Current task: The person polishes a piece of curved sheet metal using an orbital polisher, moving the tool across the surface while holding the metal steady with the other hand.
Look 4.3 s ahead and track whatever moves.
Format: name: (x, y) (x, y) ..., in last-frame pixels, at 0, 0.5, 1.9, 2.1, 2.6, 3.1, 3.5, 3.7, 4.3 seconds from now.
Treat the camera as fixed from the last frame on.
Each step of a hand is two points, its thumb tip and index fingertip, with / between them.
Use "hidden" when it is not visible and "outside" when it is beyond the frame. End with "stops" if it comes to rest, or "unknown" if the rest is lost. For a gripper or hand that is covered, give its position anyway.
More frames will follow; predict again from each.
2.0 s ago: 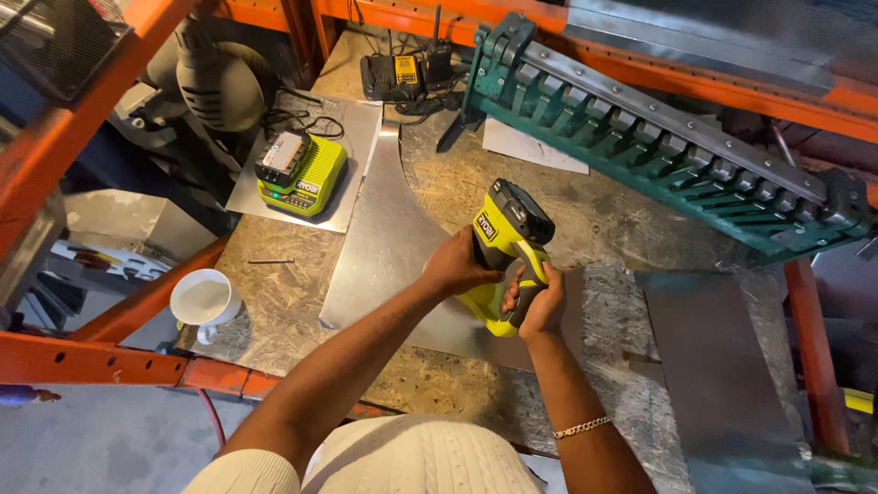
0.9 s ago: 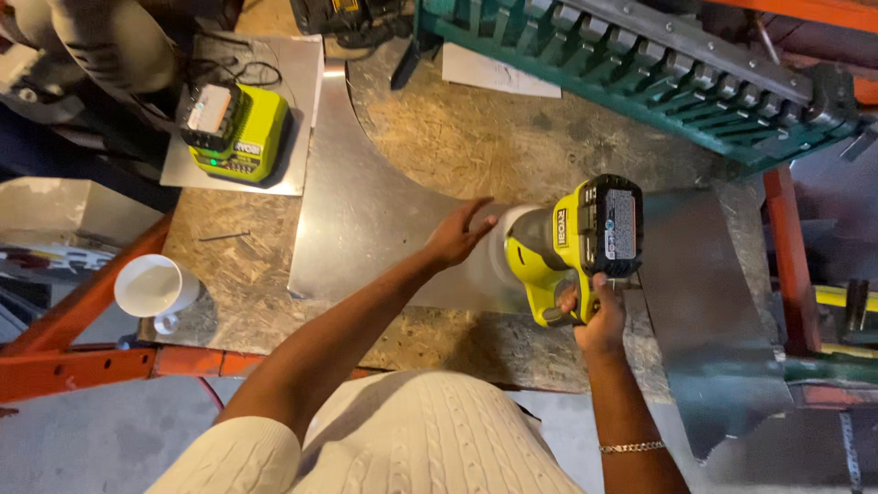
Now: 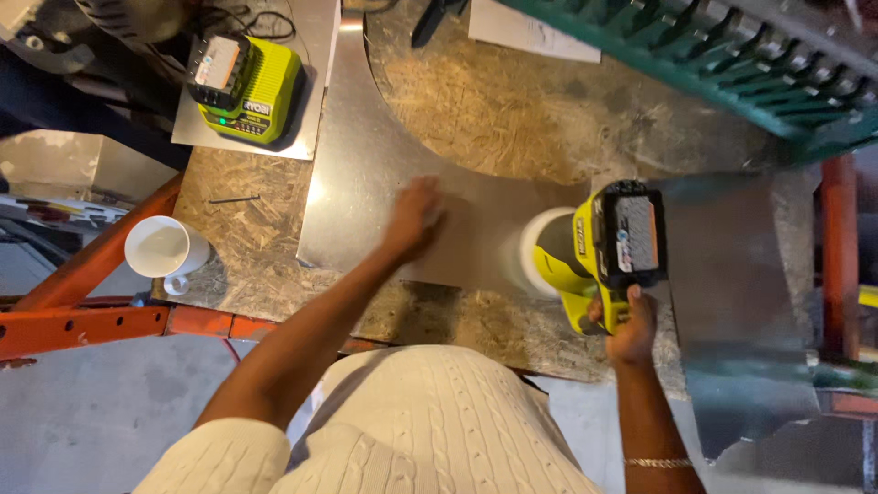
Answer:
yellow-green Ryobi orbital polisher: (597, 254) (588, 263) (593, 257) (581, 264) (599, 271) (569, 247) (587, 289) (584, 279) (608, 226)
curved-cut silver sheet metal: (405, 213) (409, 219) (419, 211) (421, 212) (420, 208) (422, 209) stops
left hand: (443, 210)/(444, 186) (390, 221)/(379, 188) (387, 198)/(370, 174) stops
right hand: (630, 286)/(607, 288) (613, 297)/(590, 312) (579, 317)/(604, 313) (556, 329)/(591, 322) (579, 325)/(606, 324) (560, 301)/(575, 300) (568, 340)/(583, 346) (560, 332)/(574, 338) (584, 272)/(591, 290)

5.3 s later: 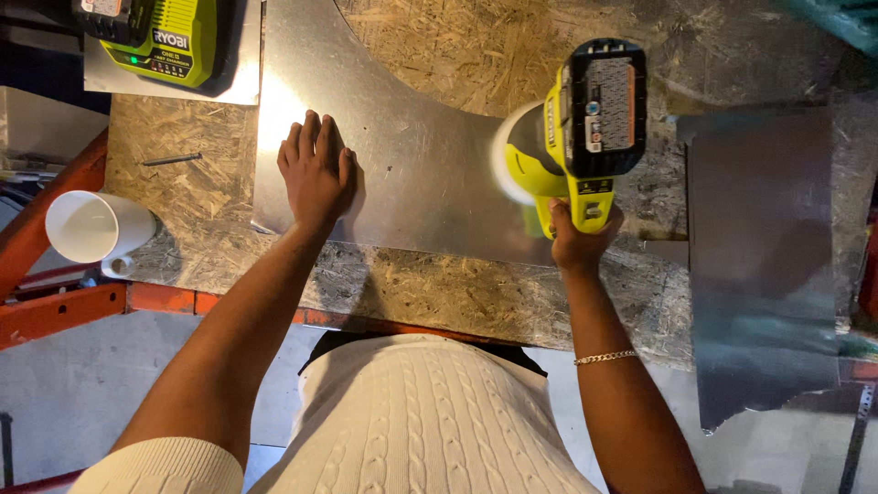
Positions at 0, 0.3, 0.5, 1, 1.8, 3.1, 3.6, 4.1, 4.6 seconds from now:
yellow-green Ryobi orbital polisher: (573, 134) (565, 158) (578, 182) (602, 238) (623, 170) (560, 186) (579, 247) (574, 217) (563, 164)
right hand: (548, 198)/(575, 206) (542, 220)/(564, 228) (552, 248)/(566, 256) (572, 299)/(580, 306) (585, 229)/(590, 247) (542, 251)/(562, 254) (551, 307)/(558, 314) (545, 278)/(555, 287) (534, 227)/(549, 238)

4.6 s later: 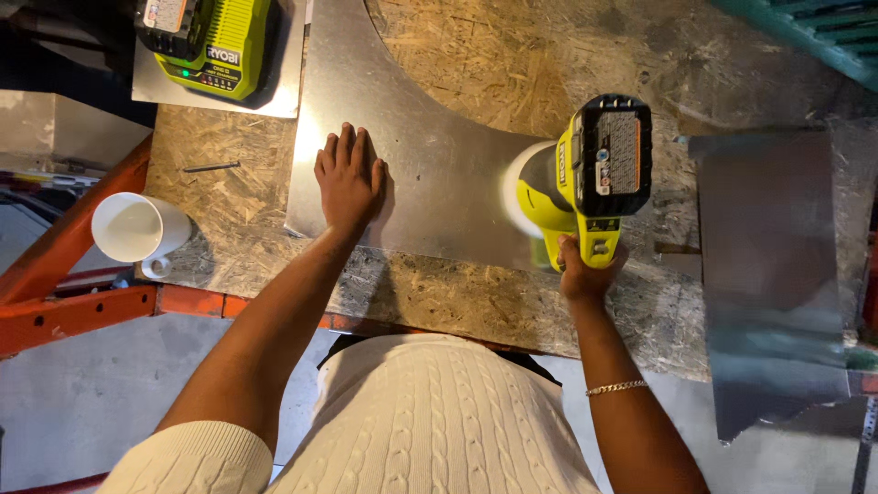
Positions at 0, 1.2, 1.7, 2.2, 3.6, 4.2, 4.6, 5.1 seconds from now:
yellow-green Ryobi orbital polisher: (583, 178) (548, 198) (584, 240) (624, 227) (475, 111) (523, 157) (623, 195) (580, 157)
curved-cut silver sheet metal: (418, 176) (421, 178) (424, 179) (423, 176) (415, 182) (425, 186) (441, 192) (449, 191)
left hand: (382, 162)/(363, 131) (383, 161)/(365, 130) (381, 163)/(362, 132) (383, 163)/(364, 132) (377, 159)/(361, 131) (386, 166)/(369, 136) (407, 178)/(384, 146) (409, 171)/(394, 143)
right hand: (555, 238)/(569, 248) (538, 256)/(555, 262) (558, 300)/(576, 301) (590, 291)/(595, 304) (478, 182)/(491, 172) (523, 225)/(534, 209) (592, 254)/(609, 256) (565, 220)/(580, 223)

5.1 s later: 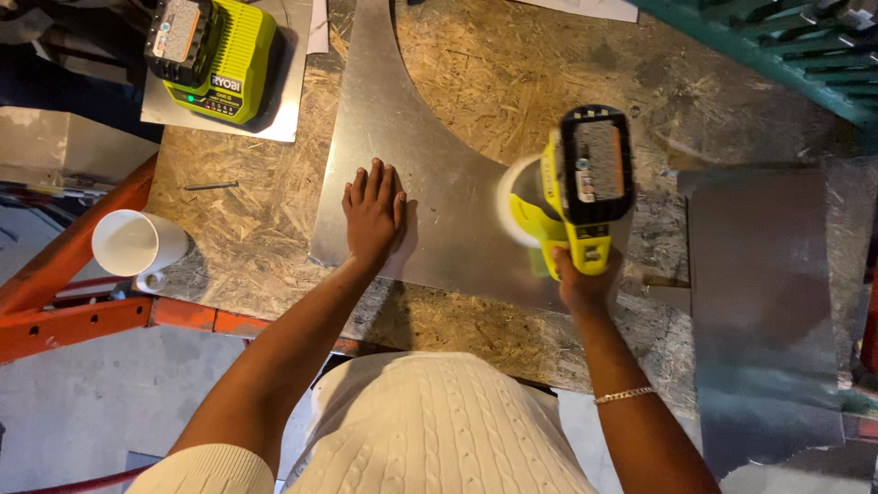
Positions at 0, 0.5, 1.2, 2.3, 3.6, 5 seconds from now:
yellow-green Ryobi orbital polisher: (571, 185) (484, 141) (481, 153) (649, 245) (450, 148) (582, 192)
curved-cut silver sheet metal: (442, 214) (439, 222) (439, 223) (445, 217) (421, 226) (440, 215)
left hand: (403, 194)/(390, 166) (400, 192)/(384, 166) (399, 191)/(388, 172) (400, 192)/(390, 173) (361, 190)/(360, 161) (392, 186)/(385, 172)
right hand: (555, 247)/(570, 250) (481, 211)/(497, 202) (485, 221)/(497, 218) (607, 298)/(618, 308) (454, 220)/(464, 204) (555, 252)/(566, 259)

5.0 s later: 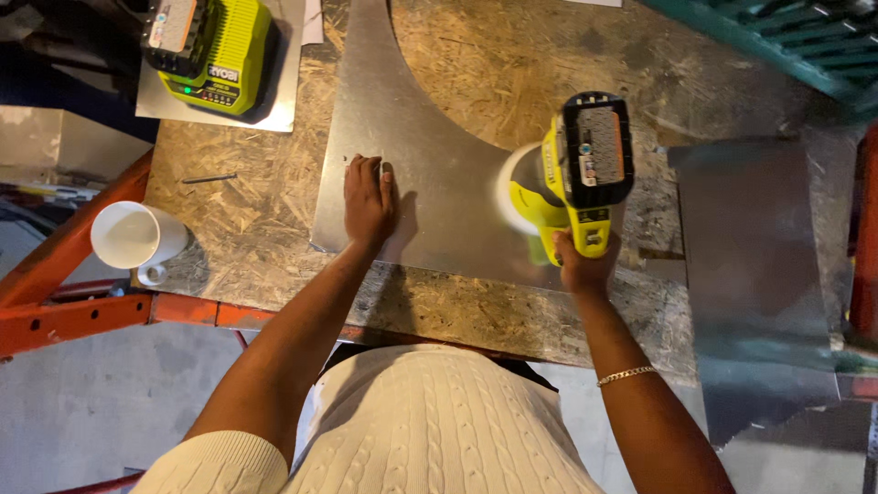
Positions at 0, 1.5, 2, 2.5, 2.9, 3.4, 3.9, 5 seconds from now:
yellow-green Ryobi orbital polisher: (573, 172) (529, 164) (461, 165) (536, 170) (631, 176) (633, 194) (543, 157) (393, 32)
curved-cut silver sheet metal: (436, 200) (434, 202) (424, 229) (433, 197) (436, 201) (434, 203) (431, 199) (415, 177)
right hand: (550, 232)/(562, 238) (512, 226)/(527, 228) (464, 228)/(472, 220) (532, 235)/(545, 228) (601, 232)/(613, 238) (601, 248)/(613, 253) (527, 223)/(539, 226) (415, 89)/(425, 79)

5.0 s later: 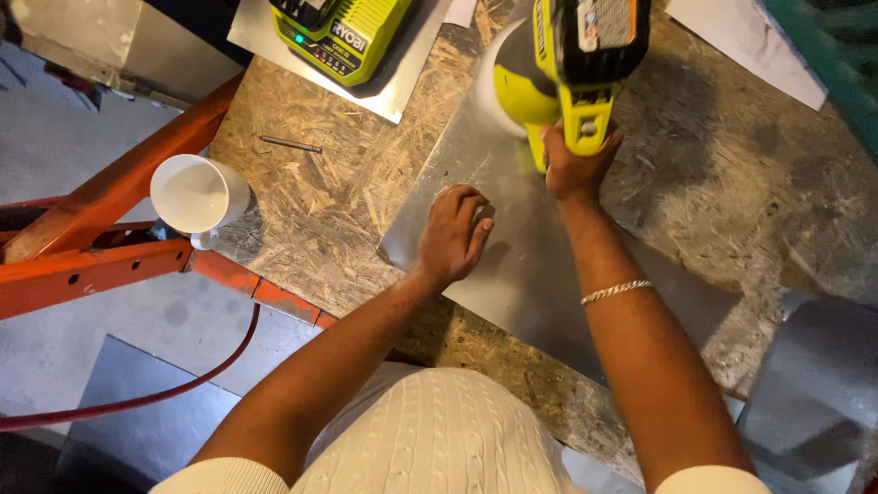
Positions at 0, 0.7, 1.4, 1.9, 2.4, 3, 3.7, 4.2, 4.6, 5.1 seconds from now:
yellow-green Ryobi orbital polisher: (565, 62) (526, 16) outside (521, 29) (563, 111) (605, 226) (561, 194) (538, 68) outside (531, 22)
curved-cut silver sheet metal: (521, 233) (517, 229) (517, 226) (521, 237) (522, 244) (517, 260) (500, 268) (513, 251) (509, 217) (512, 230)
left hand: (491, 221)/(484, 202) (486, 217)/(480, 206) (486, 217)/(479, 206) (489, 218)/(484, 210) (482, 219)/(469, 188) (489, 216)/(475, 198) (449, 257)/(430, 222) (455, 266)/(433, 221) stops
right hand: (557, 132)/(578, 130) (525, 37)/(561, 36) (533, 3)/outside (516, 86)/(552, 76) (554, 189)/(566, 189) (580, 285)/(590, 294) (547, 258)/(559, 265) (530, 152)/(544, 151) (527, 73)/(553, 73) (521, 107)/(548, 103)

